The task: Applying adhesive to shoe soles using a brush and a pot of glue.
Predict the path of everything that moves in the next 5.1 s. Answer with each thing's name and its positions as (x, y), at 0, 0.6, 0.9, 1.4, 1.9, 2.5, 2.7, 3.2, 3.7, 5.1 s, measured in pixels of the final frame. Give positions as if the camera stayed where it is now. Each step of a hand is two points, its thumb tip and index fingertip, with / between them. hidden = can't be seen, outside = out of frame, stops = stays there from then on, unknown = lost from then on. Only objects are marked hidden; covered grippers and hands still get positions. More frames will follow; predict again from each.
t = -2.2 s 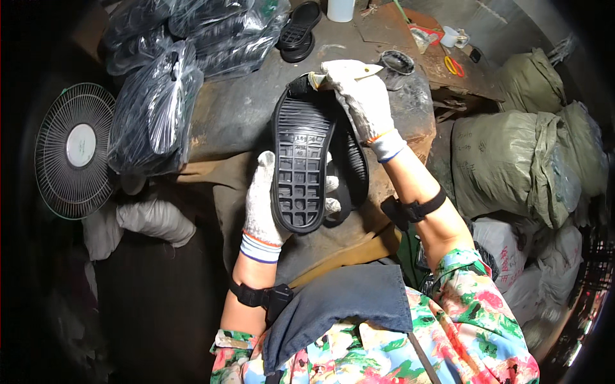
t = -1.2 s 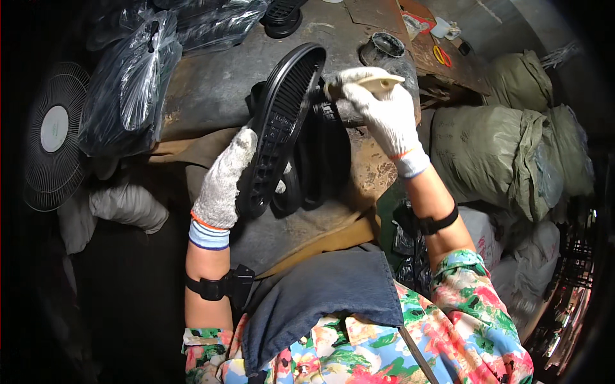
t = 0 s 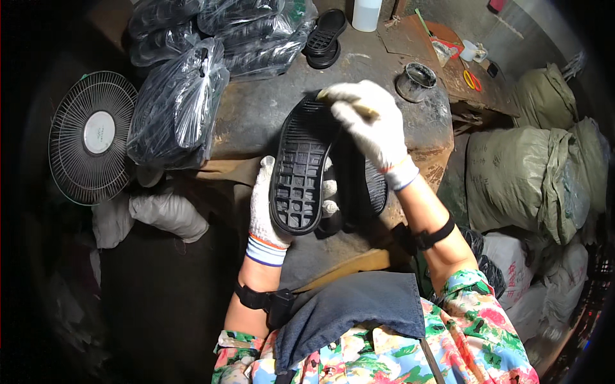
wooden-handled glue brush: (341, 101) (303, 199) (328, 198) (389, 128) (371, 87) (446, 64) (445, 68) (450, 74) (459, 79) (379, 150)
black rubber shoe sole: (303, 165) (293, 143) (268, 138) (322, 151) (170, 340) hidden hidden hidden hidden hidden
black rubber shoe sole: (330, 219) (330, 219) (330, 219) (330, 219) (330, 219) (330, 219) (323, 165) (319, 145) (346, 105) (356, 149)
left hand: (267, 160)/(314, 152) (258, 152)/(291, 133) (219, 154)/(283, 134) (311, 191)/(319, 176) (180, 343)/(171, 317) (320, 179)/(311, 174) (312, 188)/(303, 181) (278, 166)/(294, 151) (286, 120)/(344, 113) (301, 135)/(327, 144)
right hand: (336, 111)/(332, 101) (309, 206)/(294, 196) (331, 209)/(322, 195) (371, 134)/(366, 122) (381, 84)/(372, 78) (443, 71)/(442, 59) (441, 66)/(442, 61) (451, 72)/(447, 64) (461, 85)/(460, 80) (373, 157)/(370, 149)

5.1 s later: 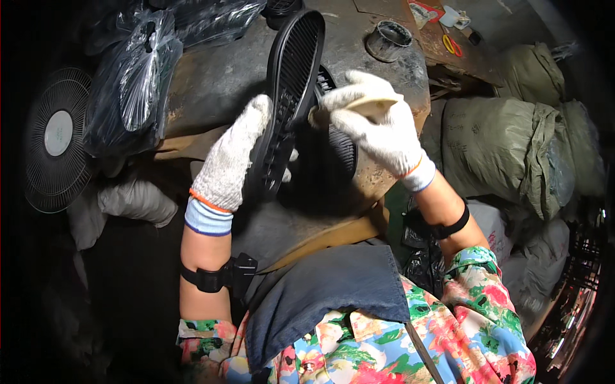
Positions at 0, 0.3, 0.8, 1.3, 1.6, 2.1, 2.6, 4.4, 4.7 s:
wooden-handled glue brush: (338, 111) (353, 57) (316, 44) (339, 63) (321, 49) (314, 75) (273, 146) (263, 53) (343, 21)
black rubber shoe sole: (286, 108) (290, 119) (291, 135) (292, 136) (288, 136) (273, 145) (261, 129) hidden hidden
left hand: (246, 102)/(279, 110) (259, 116)/(295, 127) (252, 117)/(308, 125) (268, 146)/(294, 149) (247, 128)/(304, 131) (236, 136)/(291, 133) (231, 137)/(269, 117) (147, 303)/(133, 284) (236, 149)/(239, 132)
right hand: (332, 121)/(328, 111) (348, 63)/(347, 55) (307, 55)/(301, 44) (328, 69)/(332, 63) (306, 56)/(306, 46) (306, 86)/(301, 75) (273, 162)/(259, 149) (344, 89)/(328, 68) (367, 25)/(364, 11)

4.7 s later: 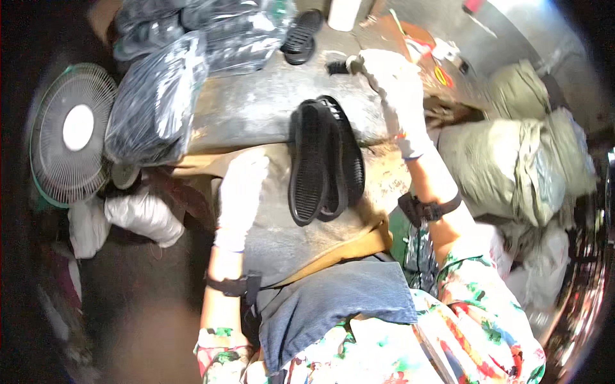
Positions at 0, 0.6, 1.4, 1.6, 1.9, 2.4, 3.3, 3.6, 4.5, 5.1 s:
wooden-handled glue brush: (359, 65) (400, 71) (417, 80) (427, 76) (372, 68) (337, 131) (384, 106) (378, 108) (340, 107) (302, 204)
black rubber shoe sole: (307, 163) (311, 165) (287, 122) (305, 117) (322, 132) (318, 144) (325, 157) (319, 162) (301, 162) (282, 143)
left hand: (259, 172)/(263, 157) (315, 166)/(335, 161) (264, 133)/(292, 122) (272, 122)/(325, 110) (288, 129)/(332, 126) (283, 138)/(328, 133) (294, 158)/(318, 155) (280, 161)/(313, 159) (270, 158)/(314, 148) (247, 151)/(290, 132)
right hand: (379, 69)/(377, 57) (398, 76)/(398, 72) (423, 77)/(419, 75) (419, 81)/(417, 77) (381, 68)/(376, 60) (337, 138)/(332, 127) (384, 109)/(382, 101) (366, 111)/(367, 104) (333, 114)/(328, 104) (311, 212)/(297, 204)

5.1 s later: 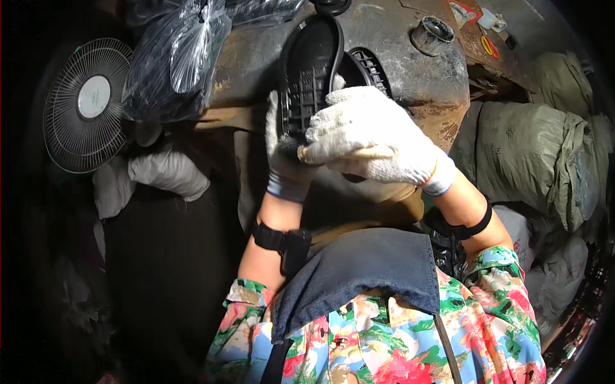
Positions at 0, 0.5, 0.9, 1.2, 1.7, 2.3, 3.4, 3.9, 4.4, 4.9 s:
wooden-handled glue brush: (325, 154) (339, 120) (394, 68) (359, 54) (381, 28) (450, 28) (405, 16) (368, 96) (394, 82) (403, 52)
black rubber shoe sole: (307, 91) (296, 75) (335, 95) (219, 214) hidden hidden hidden hidden hidden hidden
black rubber shoe sole: (352, 75) (352, 75) (352, 75) (352, 75) (352, 75) (354, 105) (385, 67) (353, 71) (359, 72) (372, 91)
left hand: (268, 99)/(316, 79) (257, 98)/(303, 80) (329, 145)/(329, 122) (206, 238)/(226, 220) (233, 177)/(228, 167) (325, 126)/(319, 120) (313, 79)/(365, 85) (306, 81)/(355, 74) (310, 82)/(331, 75) (311, 105)/(340, 106)
right hand: (335, 164)/(318, 153) (327, 139)/(320, 126) (387, 74)/(380, 65) (364, 52)/(356, 45) (404, 35)/(390, 24) (442, 28)/(442, 25) (413, 21)/(408, 9) (366, 104)/(365, 84) (392, 86)/(388, 73) (393, 56)/(395, 47)

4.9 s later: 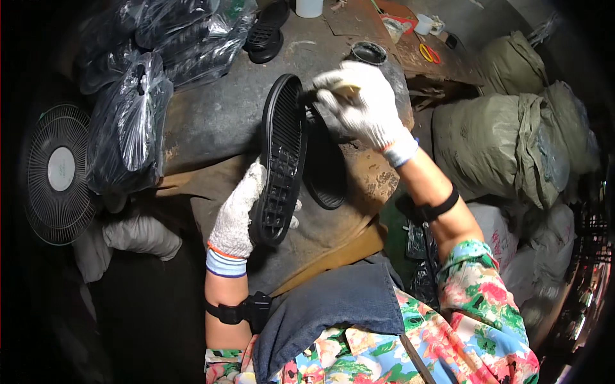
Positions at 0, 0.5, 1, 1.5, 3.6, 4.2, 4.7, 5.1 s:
wooden-handled glue brush: (329, 91) (308, 78) (313, 84) (259, 192) (358, 77) (435, 67) (379, 40) (386, 35)
black rubber shoe sole: (283, 160) (279, 164) (280, 161) (260, 154) hidden hidden hidden hidden
black rubber shoe sole: (324, 158) (324, 158) (324, 158) (324, 158) (324, 158) (329, 162) (301, 107) (323, 94)
left hand: (247, 168)/(277, 159) (241, 161)/(288, 153) (238, 169)/(286, 158) (229, 170)/(257, 153) (267, 169)/(271, 158) (298, 138)/(307, 125) (259, 133)/(260, 110) (240, 134)/(293, 109)
right hand: (319, 97)/(319, 88) (296, 84)/(296, 75) (300, 96)/(296, 85) (263, 200)/(251, 191) (363, 89)/(363, 73) (436, 70)/(435, 69) (372, 42)/(372, 41) (390, 30)/(386, 33)

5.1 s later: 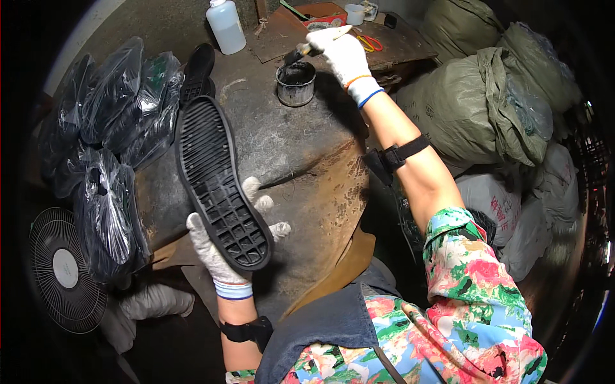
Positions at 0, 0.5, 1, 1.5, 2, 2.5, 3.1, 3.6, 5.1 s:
wooden-handled glue brush: (309, 47) (308, 67) (275, 87) (239, 183) (273, 251) (293, 135) (235, 140) (242, 180) (272, 186)
black rubber shoe sole: (219, 184) (210, 175) (239, 192) (242, 215) (232, 217) (250, 227) (243, 230) (237, 234) (224, 249)
left hand: (187, 220)/(226, 178) (184, 200)/(225, 161) (212, 206)/(247, 180) (213, 215)/(244, 195) (205, 220)/(231, 206) (225, 232)/(252, 215) (213, 227)/(243, 210) (214, 236)/(242, 213) (244, 271)/(231, 246)
right hand: (310, 41)/(310, 45) (334, 45)/(344, 48) (292, 75)/(282, 75) (242, 186)/(233, 177) (278, 258)/(269, 247) (292, 141)/(287, 132) (233, 148)/(230, 137) (240, 191)/(231, 181) (268, 193)/(262, 180)

